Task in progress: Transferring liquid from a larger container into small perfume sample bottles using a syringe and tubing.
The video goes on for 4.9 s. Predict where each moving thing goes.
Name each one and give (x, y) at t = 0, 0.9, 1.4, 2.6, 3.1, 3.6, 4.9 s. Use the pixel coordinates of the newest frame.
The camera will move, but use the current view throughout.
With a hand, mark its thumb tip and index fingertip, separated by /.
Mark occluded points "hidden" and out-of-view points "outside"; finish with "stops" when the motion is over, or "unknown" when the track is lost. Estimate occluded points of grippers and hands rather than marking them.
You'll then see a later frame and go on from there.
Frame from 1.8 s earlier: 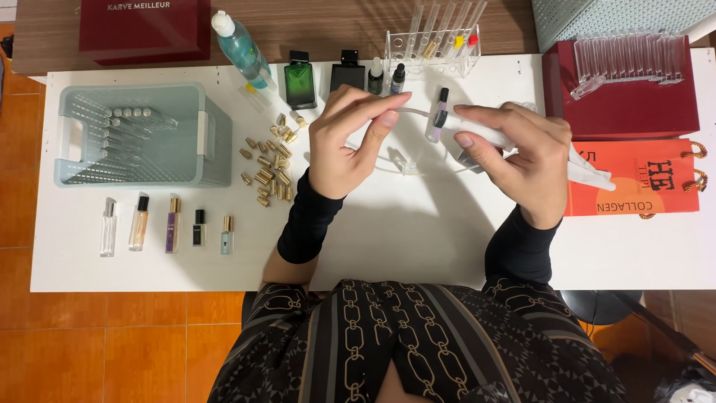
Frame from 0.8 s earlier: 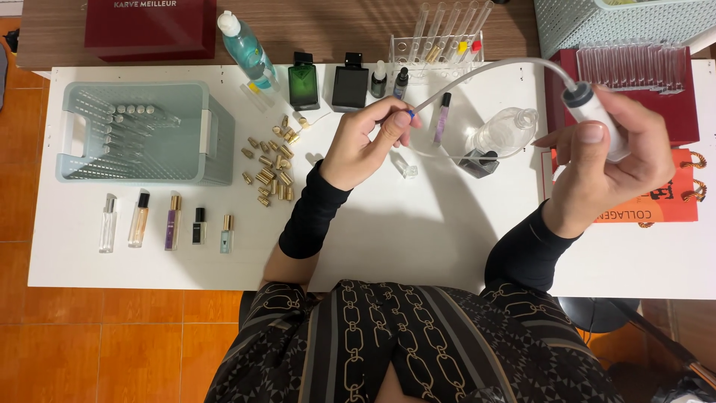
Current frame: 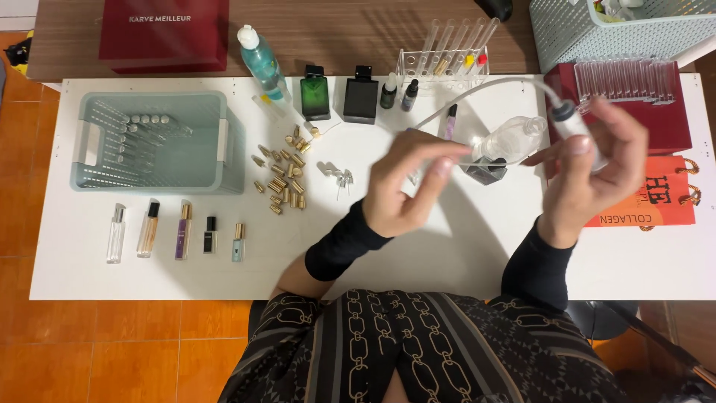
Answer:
clear plastic syringe: (576, 134) (445, 152) (422, 162) (467, 159) (484, 155) (470, 123) (510, 148)
clear tubing with blue connector: (431, 116) (365, 133) (367, 122) (384, 118) (384, 128) hidden (544, 159)
left hand: (446, 158)/(455, 136) (426, 127)/(450, 144) (398, 108)/(421, 130) (437, 115)/(466, 110) (448, 117)/(459, 130) (417, 101)/(437, 105) (454, 118)/(480, 118)
right hand: (582, 131)/(590, 109) (453, 180)/(449, 183) (434, 204)/(438, 206) (481, 213)/(481, 213) (516, 218)/(512, 205) (559, 166)/(560, 165) (597, 147)/(600, 140)

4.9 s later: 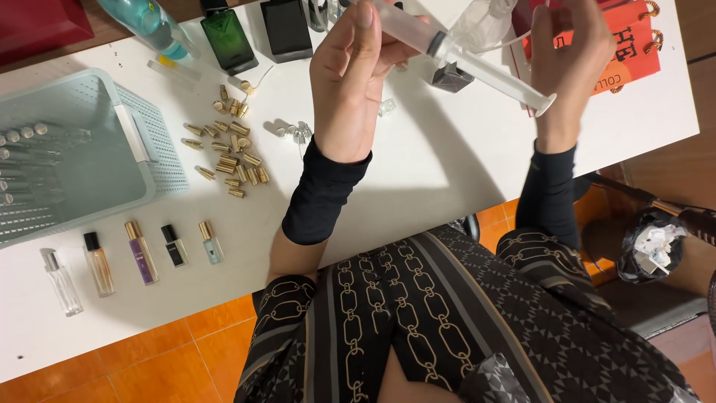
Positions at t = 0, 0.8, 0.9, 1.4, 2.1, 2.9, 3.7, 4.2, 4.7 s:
clear plastic syringe: (445, 48) (446, 48) (446, 43) outside (495, 13) (515, 36) (405, 103) (367, 115) (378, 113)
clear tubing with blue connector: (492, 47) (502, 52) (338, 16) (398, 127) (392, 99) (389, 116) (351, 158) (342, 113) (344, 99)
left hand: (363, 26)/(400, 16) (366, 31)/(396, 5) (368, 32)/(396, 9) (382, 169)/(402, 126) (385, 97)/(380, 83) (393, 120)/(402, 125) (242, 83)/(262, 88) (66, 83)/(93, 68) (308, 96)/(294, 63)
right hand: (550, 14)/(553, 3) (525, 16)/outside (491, 35)/outside outside (487, 35)/outside (511, 11)/(506, 87) (371, 118)/(364, 85) (356, 133)/(335, 100) (394, 102)/(340, 94)

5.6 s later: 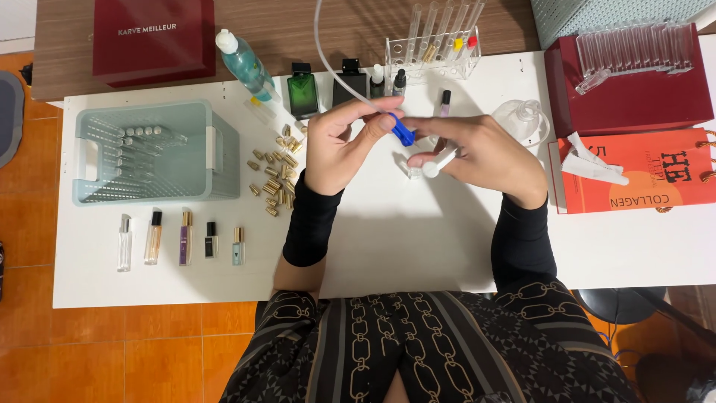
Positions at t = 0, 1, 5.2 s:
clear plastic syringe: (442, 160) (448, 146) (686, 62)
clear tubing with blue connector: (401, 131) (409, 132) (420, 172)
left hand: (391, 120)/(396, 101) (404, 127)/(408, 124) (404, 168)/(393, 134)
right hand: (417, 165)/(409, 127) (416, 141)/(424, 130) outside

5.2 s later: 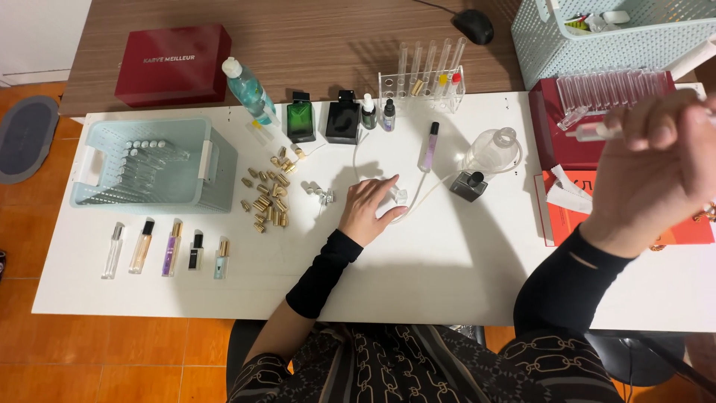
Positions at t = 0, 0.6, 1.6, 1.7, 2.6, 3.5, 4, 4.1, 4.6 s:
clear plastic syringe: (654, 123) (656, 90) (672, 121) (663, 117) (644, 117) (584, 113) (595, 113) (597, 115) (608, 133)
small clear glass sample bottle: (398, 196) (397, 194) (397, 167) (394, 166) (390, 165) (395, 162) (396, 162) (396, 164) (418, 171)
left hand: (404, 209)/(395, 177) (405, 203)/(401, 189) (404, 181)/(401, 158) (401, 181)/(398, 158) (397, 180)/(394, 155) (399, 174)/(396, 148) (400, 176)/(398, 149) (403, 176)/(401, 151) (422, 185)/(421, 157)
right hand: outside outside/(649, 136) outside/(679, 140) outside/(673, 134) outside/(658, 128) (686, 104)/(611, 130) (687, 102)/(621, 138) (681, 100)/(621, 137) (710, 137)/(619, 154)

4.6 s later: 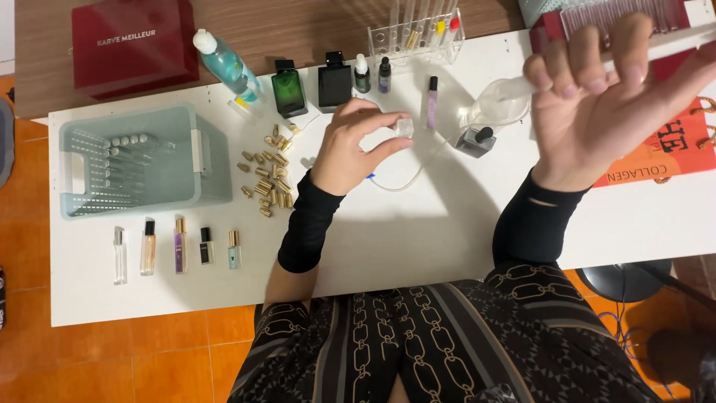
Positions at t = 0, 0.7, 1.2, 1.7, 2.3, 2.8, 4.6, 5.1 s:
clear plastic syringe: (610, 62) (508, 81) (490, 81) (471, 87) (453, 97) (412, 112) (371, 152) (385, 144)
small clear glass sample bottle: (403, 128) (404, 138) (406, 139) (405, 139) (407, 140) (405, 144) (337, 100) (343, 85)
left hand: (408, 143)/(404, 112) (409, 153)/(407, 125) (412, 153)/(409, 125) (412, 153)/(408, 127) (413, 154)/(409, 128) (413, 158)/(407, 132) (346, 106)/(324, 101) (355, 98)/(338, 67)
right hand: outside/(623, 84) (634, 50)/(545, 98) (604, 49)/(523, 99) (566, 47)/(504, 100) (523, 44)/(505, 100) (486, 58)/(482, 74) (398, 139)/(392, 111) (356, 171)/(355, 148)

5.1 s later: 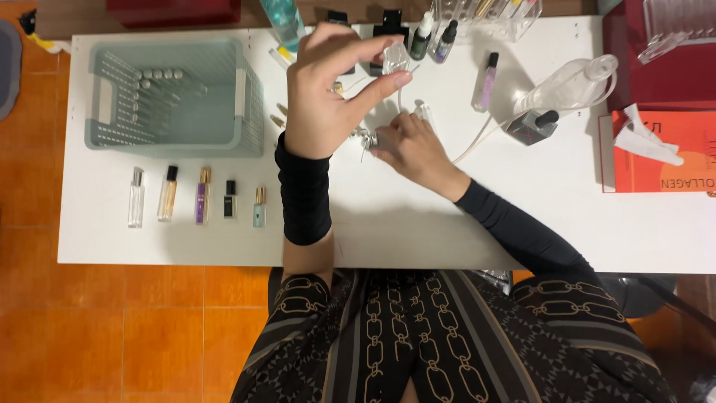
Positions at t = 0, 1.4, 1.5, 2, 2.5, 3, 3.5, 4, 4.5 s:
small clear glass sample bottle: (395, 59) (437, 86) (435, 85) (439, 85) (440, 87) (443, 90) (443, 86) (441, 90) (443, 78)
silver spray pump head: (368, 140) (454, 52) (446, 68) (453, 68) (456, 72) (457, 74) (460, 68) (458, 75) (457, 60)
left hand: (404, 76)/(394, 38) (444, 107)/(436, 72) (440, 103)/(429, 69) (443, 104)/(437, 69) (445, 106)/(435, 70) (448, 112)/(440, 74) (449, 109)/(439, 73) (449, 108)/(436, 78) (452, 97)/(433, 67)
right hand: (376, 155)/(379, 132) (449, 73)/(477, 37) (449, 79)/(467, 41) (451, 86)/(479, 27) (455, 83)/(488, 16) (452, 95)/(477, 5) (452, 85)/outside (449, 92)/(454, 64) (459, 69)/(447, 46)

